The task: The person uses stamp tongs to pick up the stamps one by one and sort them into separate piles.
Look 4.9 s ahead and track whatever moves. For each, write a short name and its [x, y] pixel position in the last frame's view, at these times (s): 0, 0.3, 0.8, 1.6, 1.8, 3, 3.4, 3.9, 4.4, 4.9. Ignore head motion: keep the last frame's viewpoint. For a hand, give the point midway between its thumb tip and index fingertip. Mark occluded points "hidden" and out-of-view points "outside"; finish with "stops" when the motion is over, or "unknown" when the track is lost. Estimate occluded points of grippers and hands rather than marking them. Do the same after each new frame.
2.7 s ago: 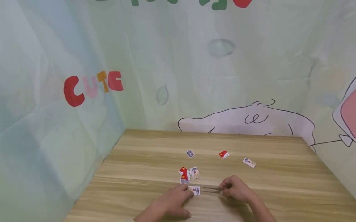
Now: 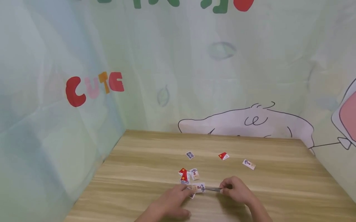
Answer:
metal stamp tongs: [214, 189] [217, 189] [226, 187] [239, 185] [243, 185] [258, 178] [264, 176] stops
beige picture stamp: [198, 187] [202, 186] [211, 183] [225, 179] [229, 179] [244, 170] [250, 167] stops
left hand: [186, 201] [184, 198] [182, 192] [178, 186] stops
right hand: [213, 190] [216, 189] [225, 188] [238, 188] [242, 187] [258, 181] [263, 179] stops

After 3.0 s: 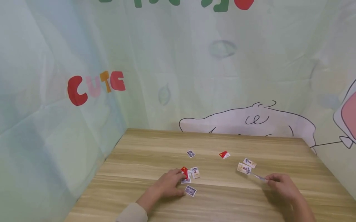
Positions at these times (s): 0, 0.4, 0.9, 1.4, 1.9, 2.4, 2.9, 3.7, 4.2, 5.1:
metal stamp tongs: [259, 177] [265, 175] [268, 174] [267, 172] [267, 173] [269, 173] [267, 173] [253, 172] [241, 169] [225, 171]
beige picture stamp: [244, 169] [250, 166] stops
right hand: [258, 179] [264, 178] [266, 175] [265, 175] [265, 175] [268, 177] [266, 176] [252, 175] [240, 173] [224, 173]

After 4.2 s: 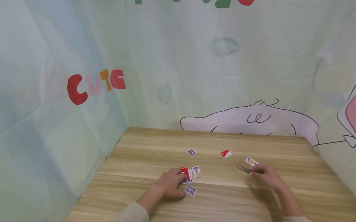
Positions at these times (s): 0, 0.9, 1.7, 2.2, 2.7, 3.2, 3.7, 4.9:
metal stamp tongs: [243, 168] [227, 170] [218, 170] [214, 171] [209, 171] [204, 172] [202, 172] [199, 173]
right hand: [242, 172] [226, 173] [217, 172] [212, 172] [208, 172] [204, 172] [201, 173] [198, 173]

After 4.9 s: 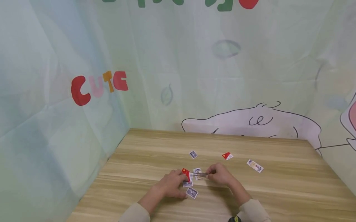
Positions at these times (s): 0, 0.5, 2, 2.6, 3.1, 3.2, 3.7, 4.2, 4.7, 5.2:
metal stamp tongs: [200, 175] [202, 177] [210, 176] [216, 175] [223, 174] [225, 174] [228, 173] [234, 172] [239, 171] [242, 166]
red and white stamp: [188, 176] [189, 176] [197, 174] [203, 172] [209, 170] [211, 170] [214, 169] [220, 167] [226, 164] [229, 160]
left hand: [181, 187] [181, 187] [182, 186] [185, 183] [190, 183] [190, 183] [192, 183] [193, 185] stops
right hand: [200, 175] [201, 177] [211, 176] [216, 176] [222, 176] [223, 176] [226, 175] [233, 174] [237, 172] [240, 169]

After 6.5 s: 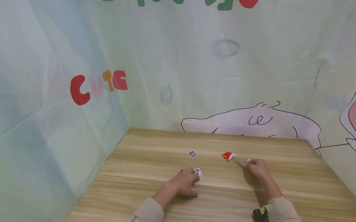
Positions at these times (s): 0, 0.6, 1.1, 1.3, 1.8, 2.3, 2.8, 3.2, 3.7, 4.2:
metal stamp tongs: [240, 162] [242, 160] [240, 162] [238, 163] [234, 164] [228, 165] [221, 168] [216, 170] [211, 172] [209, 174]
right hand: [239, 165] [240, 164] [239, 166] [237, 168] [232, 168] [226, 168] [220, 170] [215, 171] [210, 172] [209, 173]

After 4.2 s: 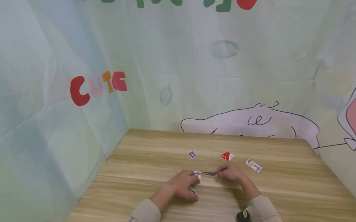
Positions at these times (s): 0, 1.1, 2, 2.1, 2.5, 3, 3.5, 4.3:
metal stamp tongs: [209, 174] [210, 177] [220, 178] [221, 178] [227, 179] [236, 178] [242, 179] [251, 177]
beige picture stamp: [197, 175] [199, 177] [206, 177] [207, 177] [213, 177] [222, 175] [227, 175] [237, 170]
left hand: [191, 188] [191, 189] [187, 187] [187, 187] [183, 190] [179, 190] [177, 191] [179, 199]
right hand: [209, 173] [209, 176] [220, 178] [221, 179] [227, 179] [235, 180] [241, 180] [250, 180]

